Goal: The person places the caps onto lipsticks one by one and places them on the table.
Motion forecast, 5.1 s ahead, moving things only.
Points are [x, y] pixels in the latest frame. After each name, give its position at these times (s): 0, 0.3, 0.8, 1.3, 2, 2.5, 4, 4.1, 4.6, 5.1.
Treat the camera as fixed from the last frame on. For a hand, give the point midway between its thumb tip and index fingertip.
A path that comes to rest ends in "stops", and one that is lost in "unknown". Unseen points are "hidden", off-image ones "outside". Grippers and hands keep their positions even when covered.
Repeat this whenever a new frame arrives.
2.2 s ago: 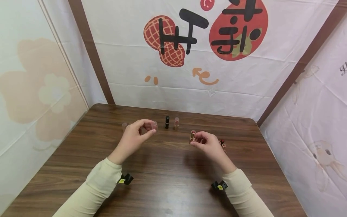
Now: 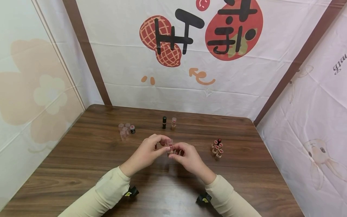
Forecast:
clear lipstick cap: [170, 145] [170, 146] [171, 147] [171, 148] [181, 128] [182, 120] stops
gold lipstick tube: [170, 151] [170, 152] [171, 153] [171, 153] [180, 133] [180, 124] stops
left hand: [164, 146] [163, 146] [165, 148] [164, 148] [154, 139] [133, 122] [117, 133] [117, 133] [118, 134] [117, 136]
right hand: [162, 154] [162, 154] [162, 155] [163, 155] [172, 136] [172, 127] [173, 126] [174, 123] [184, 114] [198, 116]

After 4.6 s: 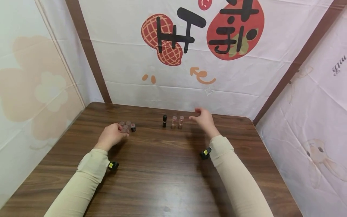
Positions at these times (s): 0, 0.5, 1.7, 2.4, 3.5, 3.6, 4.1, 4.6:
clear lipstick cap: [124, 132] [124, 132] [125, 130] [137, 133] [147, 127] [147, 127] [148, 126] [150, 126]
gold lipstick tube: [219, 152] [219, 152] [219, 152] [219, 152] [232, 139] [230, 137] [215, 128] [204, 126]
left hand: [118, 132] [118, 133] [120, 133] [132, 136] [142, 130] [143, 130] [145, 129] [146, 128]
right hand: [185, 113] [198, 115] [216, 140] [211, 154] [221, 141] [220, 140] [204, 132] [193, 132]

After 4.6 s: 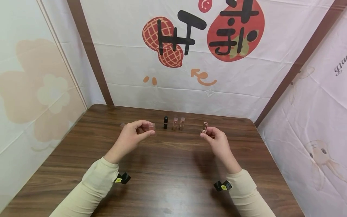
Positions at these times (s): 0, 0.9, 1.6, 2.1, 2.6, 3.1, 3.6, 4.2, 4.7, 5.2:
clear lipstick cap: [151, 127] [158, 132] [164, 138] [169, 144] [170, 146] [171, 147] [171, 148] [173, 146] [189, 122] [191, 117]
gold lipstick tube: [204, 128] [185, 139] [172, 153] [170, 155] [171, 154] [171, 154] [171, 153] [173, 151] [187, 127] [189, 121]
left hand: [147, 130] [154, 135] [160, 141] [164, 146] [166, 148] [166, 149] [166, 150] [165, 148] [151, 135] [142, 128]
right hand: [194, 133] [177, 144] [165, 157] [163, 158] [163, 156] [163, 156] [163, 156] [165, 153] [179, 130] [181, 122]

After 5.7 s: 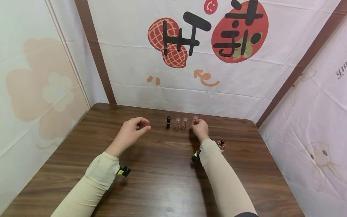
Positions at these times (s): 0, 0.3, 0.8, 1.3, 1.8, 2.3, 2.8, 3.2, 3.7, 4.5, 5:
left hand: [143, 126] [143, 126] [140, 124] [134, 121] [132, 121] [132, 122] [130, 121] [126, 123] [125, 127] [126, 129] [126, 130]
right hand: [185, 126] [185, 126] [187, 123] [199, 110] [207, 120] [214, 131] [220, 134] [222, 137] [219, 142] [215, 149] [215, 149]

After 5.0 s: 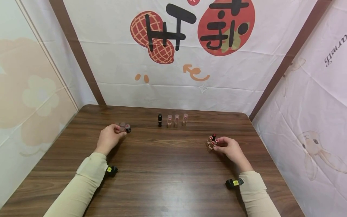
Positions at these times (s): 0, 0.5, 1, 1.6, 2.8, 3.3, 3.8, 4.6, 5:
clear lipstick cap: [121, 130] [122, 128] [126, 127] [129, 124] [151, 135] [160, 142] [164, 144] stops
gold lipstick tube: [212, 146] [212, 145] [218, 137] [208, 123] [174, 145] [166, 151] stops
left hand: [116, 131] [115, 130] [117, 127] [125, 125] [145, 134] [155, 142] [159, 146] [161, 149] [161, 148]
right hand: [208, 145] [207, 146] [210, 140] [200, 129] [167, 149] [159, 156] stops

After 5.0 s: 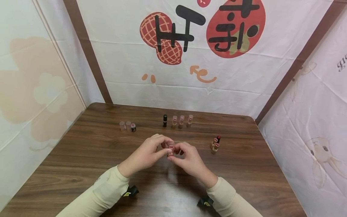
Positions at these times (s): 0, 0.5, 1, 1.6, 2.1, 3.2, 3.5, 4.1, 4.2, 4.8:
clear lipstick cap: [171, 145] [169, 141] [165, 125] stops
gold lipstick tube: [171, 152] [169, 146] [165, 130] stops
left hand: [166, 148] [161, 141] [149, 131] [122, 120] [110, 120] [115, 123] [116, 122] [115, 124] [116, 124] [114, 120]
right hand: [163, 155] [161, 147] [157, 132] [157, 130] [156, 131] [167, 131] [172, 132] [180, 134] [181, 135] [188, 134]

